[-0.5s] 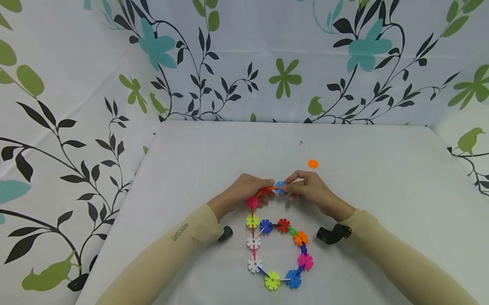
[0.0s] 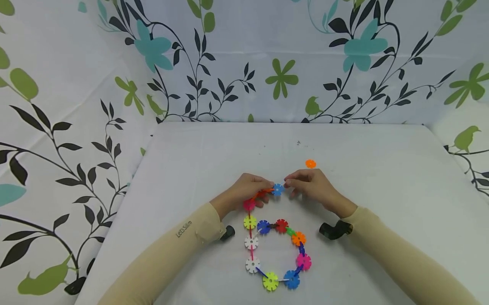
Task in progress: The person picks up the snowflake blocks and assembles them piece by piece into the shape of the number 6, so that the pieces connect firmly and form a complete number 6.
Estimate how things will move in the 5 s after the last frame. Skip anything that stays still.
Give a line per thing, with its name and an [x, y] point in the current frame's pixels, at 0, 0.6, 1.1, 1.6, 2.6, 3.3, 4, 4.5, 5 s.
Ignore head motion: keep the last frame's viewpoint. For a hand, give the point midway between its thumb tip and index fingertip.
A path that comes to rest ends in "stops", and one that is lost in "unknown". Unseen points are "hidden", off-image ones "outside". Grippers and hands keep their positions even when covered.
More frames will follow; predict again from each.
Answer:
orange snowflake block: [310, 164] [310, 164] [310, 164] [311, 163] [310, 171] [292, 187] [287, 189] [285, 188] [282, 188]
right hand: [282, 180] [312, 138] [313, 140] [308, 158] [308, 169] [289, 186] [284, 190] [281, 189] [280, 188]

